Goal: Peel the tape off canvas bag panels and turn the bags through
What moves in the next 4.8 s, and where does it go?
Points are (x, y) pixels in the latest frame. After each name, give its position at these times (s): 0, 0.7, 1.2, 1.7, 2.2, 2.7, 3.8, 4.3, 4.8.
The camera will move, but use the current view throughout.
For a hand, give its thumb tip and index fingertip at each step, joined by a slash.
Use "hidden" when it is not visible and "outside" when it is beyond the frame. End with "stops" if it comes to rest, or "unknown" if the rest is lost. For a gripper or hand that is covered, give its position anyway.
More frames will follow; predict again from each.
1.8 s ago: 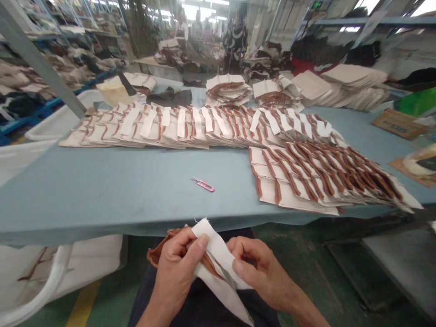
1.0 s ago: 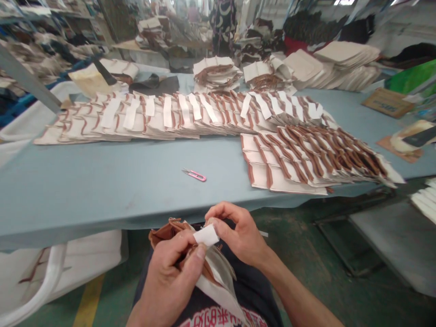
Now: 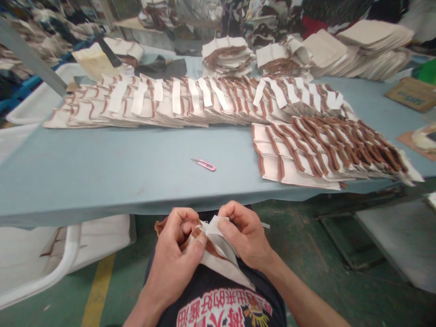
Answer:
cream canvas bag with brown lining: (211, 254) (191, 245) (192, 246) (191, 247) (190, 247) (189, 246) (185, 233) (185, 230) (193, 247)
white tape strip: (217, 227) (212, 253) (204, 240) (201, 240) (200, 240) (199, 238) (206, 248) (212, 254) (205, 270)
left hand: (208, 231)/(196, 225) (188, 235)/(187, 252) (194, 224)/(193, 250) (193, 222)/(188, 250) (190, 222)/(181, 250) (184, 219)/(189, 248) (194, 239)/(202, 248) (199, 241)/(208, 248) (195, 234)/(201, 247)
right hand: (214, 220)/(218, 227) (206, 248)/(213, 261) (204, 235)/(210, 244) (202, 233)/(211, 240) (199, 233)/(209, 241) (198, 233)/(207, 238) (201, 232)/(206, 239) (208, 228)/(206, 229) (211, 224)/(205, 211)

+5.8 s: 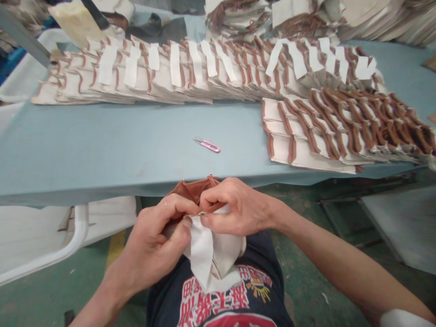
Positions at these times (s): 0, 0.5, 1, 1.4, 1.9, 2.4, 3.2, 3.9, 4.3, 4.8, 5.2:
cream canvas bag with brown lining: (215, 234) (224, 237) (226, 246) (215, 235) (220, 232) (220, 234) (218, 239) (241, 255) (254, 276) (235, 265) (219, 262)
white tape strip: (202, 250) (211, 250) (219, 264) (225, 263) (226, 267) (221, 266) (221, 273) (238, 283) (243, 294) (213, 298) (186, 302)
left hand: (183, 217)/(196, 222) (197, 228)/(211, 226) (194, 237)/(211, 224) (195, 236)/(209, 236) (216, 232)/(208, 255) (212, 239)/(190, 261) (213, 240)/(197, 260) (236, 247)/(209, 261) (249, 270)/(210, 274) unknown
right hand: (206, 221)/(217, 223) (209, 205)/(213, 224) (214, 239)/(226, 241) (226, 230)/(230, 239) (227, 232)/(228, 238) (231, 237)/(225, 240) (231, 240)/(230, 247) (226, 234)/(233, 235) (224, 268)/(231, 239) unknown

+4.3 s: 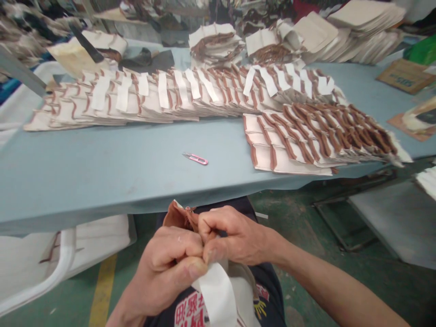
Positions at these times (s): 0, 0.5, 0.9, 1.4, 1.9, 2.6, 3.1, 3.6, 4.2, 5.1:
cream canvas bag with brown lining: (228, 277) (209, 268) (200, 269) (207, 266) (207, 261) (207, 261) (200, 262) (198, 261) (197, 267) (198, 273)
white tape strip: (218, 295) (190, 301) (164, 307) (144, 264) hidden hidden hidden hidden hidden hidden

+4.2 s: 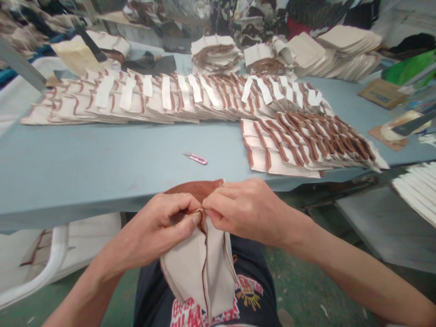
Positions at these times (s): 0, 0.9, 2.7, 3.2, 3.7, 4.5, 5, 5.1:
cream canvas bag with brown lining: (201, 252) (201, 258) (192, 255) (188, 257) (187, 260) stops
left hand: (198, 213)/(197, 230) (195, 220)/(192, 230) (184, 220)/(190, 222) unknown
right hand: (212, 202)/(213, 214) (211, 213)/(211, 219) (197, 217)/(195, 222) (193, 224)/(194, 230) (190, 226)/(194, 231) (188, 233)/(194, 239) (187, 229)/(196, 237) (187, 231)/(197, 237)

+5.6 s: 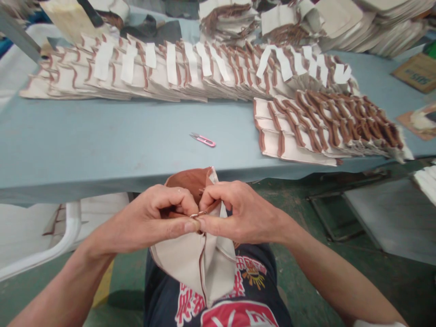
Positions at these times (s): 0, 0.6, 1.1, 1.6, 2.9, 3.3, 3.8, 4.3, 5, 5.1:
cream canvas bag with brown lining: (198, 242) (198, 237) (201, 231) (203, 230) (204, 234) (207, 229) (200, 216) (191, 231) stops
left hand: (197, 222)/(185, 230) (182, 204)/(183, 215) (187, 200)/(191, 205) (192, 199)/(203, 198) (210, 212)/(188, 221) (199, 208)/(181, 224) (179, 224)/(156, 248) unknown
right hand: (196, 221)/(208, 221) (199, 206)/(205, 210) (204, 202)/(202, 206) (205, 192)/(210, 199) (208, 207)/(208, 214) (218, 208)/(217, 210) (217, 151)/(201, 168) (170, 206)/(187, 213) (176, 208)/(209, 216) (183, 206)/(212, 218)

